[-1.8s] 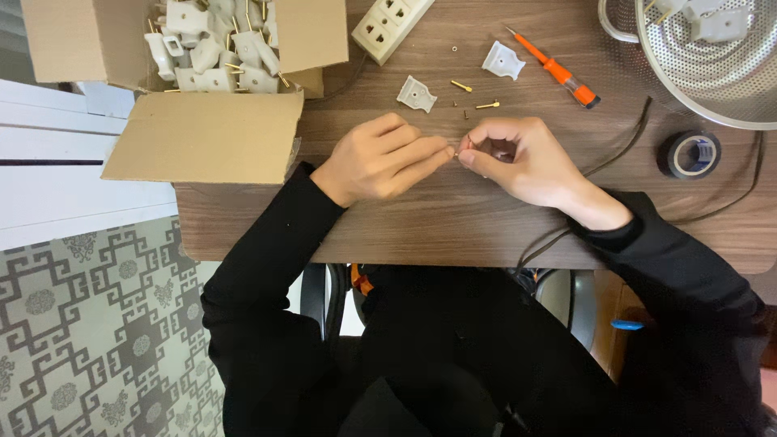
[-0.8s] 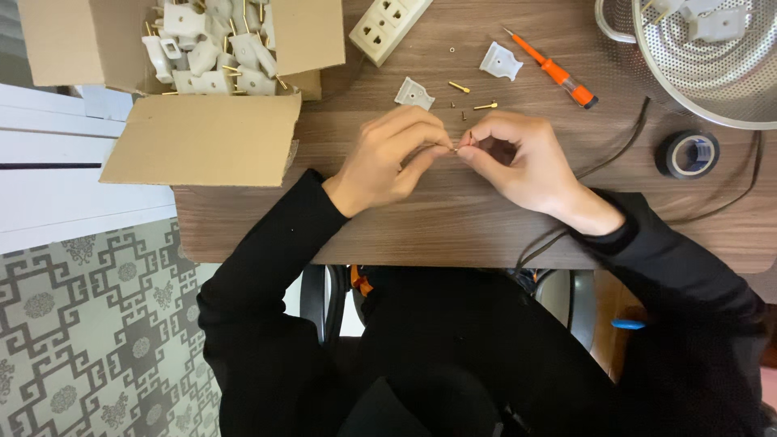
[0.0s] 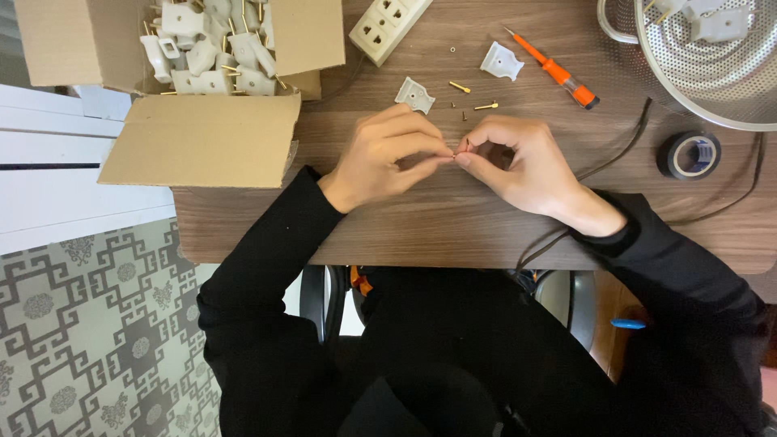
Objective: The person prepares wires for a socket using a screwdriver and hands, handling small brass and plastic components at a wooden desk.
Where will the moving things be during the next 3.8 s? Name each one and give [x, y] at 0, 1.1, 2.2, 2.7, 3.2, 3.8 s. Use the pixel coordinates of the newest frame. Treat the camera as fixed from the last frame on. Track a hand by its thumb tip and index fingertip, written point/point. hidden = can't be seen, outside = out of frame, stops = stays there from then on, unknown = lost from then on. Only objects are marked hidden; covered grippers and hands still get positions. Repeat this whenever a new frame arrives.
left hand: [450, 155]/[448, 156] [438, 132]/[453, 137] [446, 152]/[450, 153] [448, 156]/[456, 132] [448, 151]/[450, 130] [460, 164]/[466, 138]
right hand: [461, 154]/[465, 156] [460, 148]/[467, 151] [459, 150]/[463, 155] [458, 151]/[463, 154] [463, 149]/[466, 148] [456, 169]/[457, 170]

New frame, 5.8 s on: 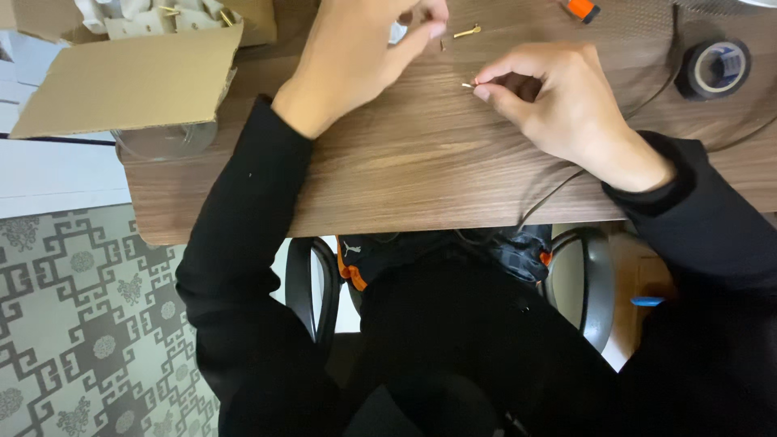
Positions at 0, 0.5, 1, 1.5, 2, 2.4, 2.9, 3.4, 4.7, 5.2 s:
dark two-core cable with stripped ends: [474, 84] [464, 100] [463, 102] [462, 103] [461, 106] [461, 106] [461, 106] [461, 106] [464, 99] [463, 99]
brass plug pin: hidden [431, 84] [442, 90] [443, 95] [442, 95] [441, 95] [439, 95] [441, 96] [443, 91] [451, 94]
right hand: [476, 90]/[478, 87] [471, 98]/[466, 98] [471, 96]/[466, 101] [472, 100]/[465, 100] [467, 105]/[462, 104] [470, 103]/[464, 104] [470, 104]/[463, 102] [469, 102]/[462, 104] [470, 95]/[467, 98] [469, 94]/[469, 96]

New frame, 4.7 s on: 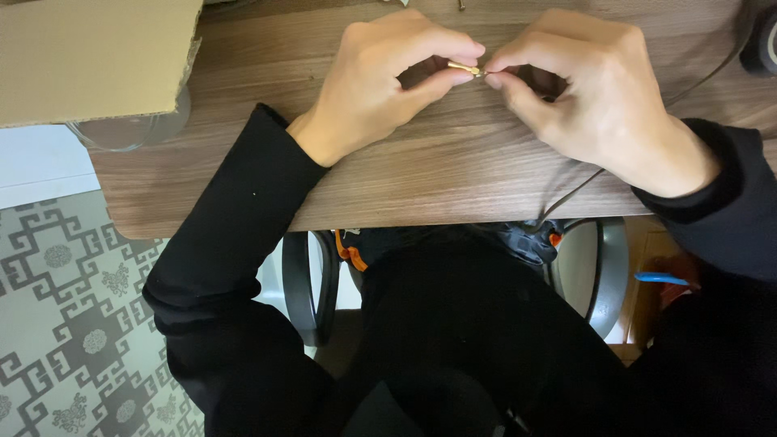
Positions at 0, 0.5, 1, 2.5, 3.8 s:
left hand: [470, 71]/[475, 58] [476, 76]/[476, 70] [469, 70]/[477, 55] [470, 72]/[474, 49] [465, 80]/[478, 42]

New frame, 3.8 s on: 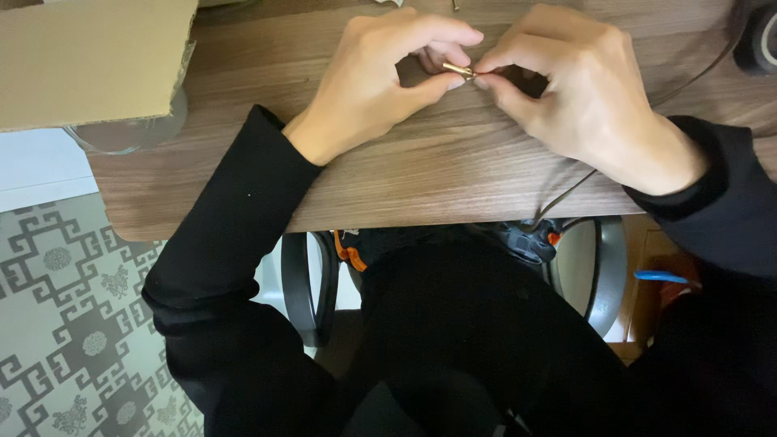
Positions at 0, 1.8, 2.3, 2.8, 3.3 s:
dark two-core cable with stripped ends: [477, 75] [493, 84] [485, 84] [476, 85] [469, 83]
long dark screw: [455, 5] [485, 20] [475, 71] [468, 79] [465, 79]
left hand: [461, 81]/[474, 43] [453, 76]/[447, 71] stops
right hand: [483, 69]/[481, 73] [506, 24]/[503, 26] [489, 64]/[483, 64] [475, 71]/[475, 72] [468, 81]/[472, 70]

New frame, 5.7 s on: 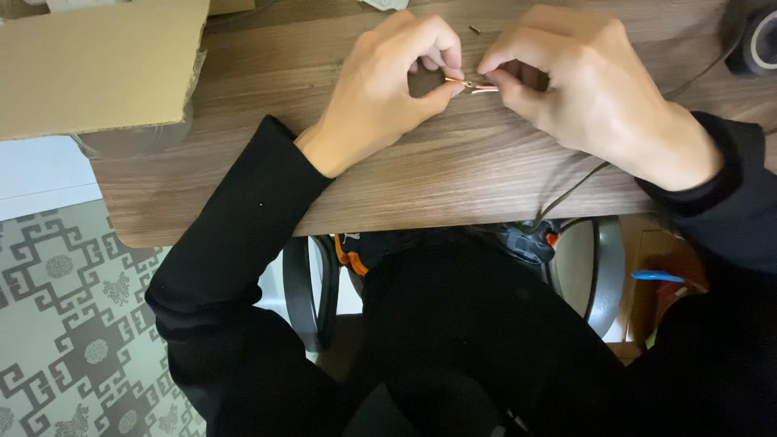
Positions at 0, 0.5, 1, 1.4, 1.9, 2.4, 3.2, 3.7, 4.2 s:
dark two-core cable with stripped ends: [489, 89] [478, 90] [475, 91] [477, 92] [487, 90] [481, 90] [485, 91] [480, 93] [473, 90]
right hand: [492, 71]/[488, 68] [484, 77]/[475, 80] [489, 75]/[470, 75] [484, 78]/[467, 73] [479, 72]/[476, 60] [470, 68]/[477, 66] [477, 84]/[473, 71] [471, 84]/[476, 78] [466, 87]/[476, 83]

